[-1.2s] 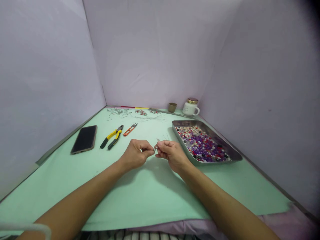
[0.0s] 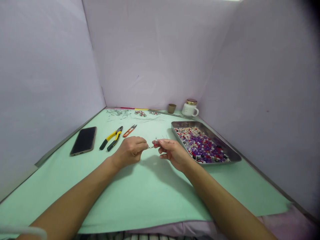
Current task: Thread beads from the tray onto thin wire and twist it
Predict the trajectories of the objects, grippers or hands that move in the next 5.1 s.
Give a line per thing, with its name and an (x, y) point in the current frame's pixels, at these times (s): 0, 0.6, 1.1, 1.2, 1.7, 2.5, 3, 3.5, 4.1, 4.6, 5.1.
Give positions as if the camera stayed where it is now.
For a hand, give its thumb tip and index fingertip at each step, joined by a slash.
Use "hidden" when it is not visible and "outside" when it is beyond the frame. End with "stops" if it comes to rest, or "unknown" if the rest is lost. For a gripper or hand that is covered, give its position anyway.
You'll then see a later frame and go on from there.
thin wire with red and pearl beads: (154, 146) (155, 145) (153, 148) (153, 148) (153, 150) (153, 153) (152, 151) (151, 151) (152, 151) (152, 152) (152, 148)
left hand: (143, 148)/(148, 151) (148, 147)/(153, 145) (152, 148)/(152, 151) (152, 149)/(153, 151) (152, 151)/(152, 153) (151, 154)/(152, 156) (151, 150)/(151, 153) (152, 151)/(150, 152) (152, 151)/(152, 153) (152, 152)/(152, 155) (152, 147)/(150, 149)
right hand: (159, 141)/(155, 143) (157, 142)/(155, 145) (154, 146)/(152, 146) (154, 146)/(152, 145) (155, 150)/(154, 151) (153, 152)/(153, 154) (152, 149)/(154, 151) (152, 149)/(153, 151) (152, 152)/(153, 149) (154, 153)/(154, 150) (153, 151)/(153, 146)

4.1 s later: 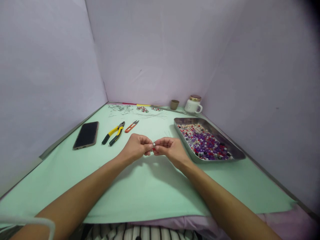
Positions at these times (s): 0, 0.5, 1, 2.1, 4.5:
thin wire with red and pearl beads: (154, 147) (154, 147) (154, 144) (157, 142) (146, 134)
left hand: (154, 147)/(154, 148) (154, 148)/(154, 150) (154, 143)/(152, 145) (154, 147)/(155, 146) (142, 136)/(144, 138)
right hand: (154, 147)/(155, 145) (156, 149)/(157, 146) (155, 147)/(155, 141) (159, 140)/(161, 137) unknown

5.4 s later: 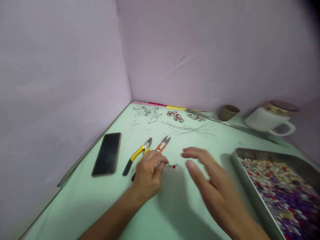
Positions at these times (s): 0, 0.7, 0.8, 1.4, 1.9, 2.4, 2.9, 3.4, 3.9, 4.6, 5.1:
thin wire with red and pearl beads: (171, 166) (185, 198) (186, 202) (186, 193) (191, 193) (190, 197) (193, 195) (193, 200) (196, 212) (197, 218) (191, 201)
left hand: (163, 164)/(170, 165) (191, 205)/(189, 198) (191, 205)/(188, 200) (189, 199)/(185, 197) (188, 197)/(188, 196) (188, 197)/(190, 192) (186, 193)/(188, 193) (189, 202)/(193, 199) (191, 210)/(196, 211) (194, 218)/(193, 213) (191, 203)/(191, 198)
right hand: (192, 173)/(187, 162) (187, 205)/(178, 200) (185, 206)/(178, 202) (198, 190)/(190, 186) (199, 183)/(197, 184) (201, 183)/(198, 188) (204, 191)/(201, 194) (200, 189)/(202, 194) (207, 200)/(208, 203) (214, 220)/(205, 210) (202, 197)/(199, 194)

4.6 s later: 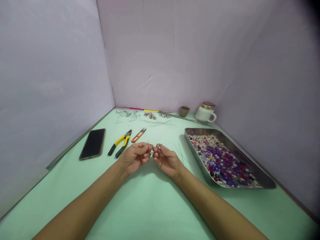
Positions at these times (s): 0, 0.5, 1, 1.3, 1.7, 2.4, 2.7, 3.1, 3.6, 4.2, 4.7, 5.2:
right hand: (160, 148)/(158, 148) (159, 145)/(157, 144) (158, 146)/(157, 145) (157, 148)/(156, 150) (156, 145)/(153, 148) (154, 147)/(155, 144) (153, 149)/(154, 147) stops

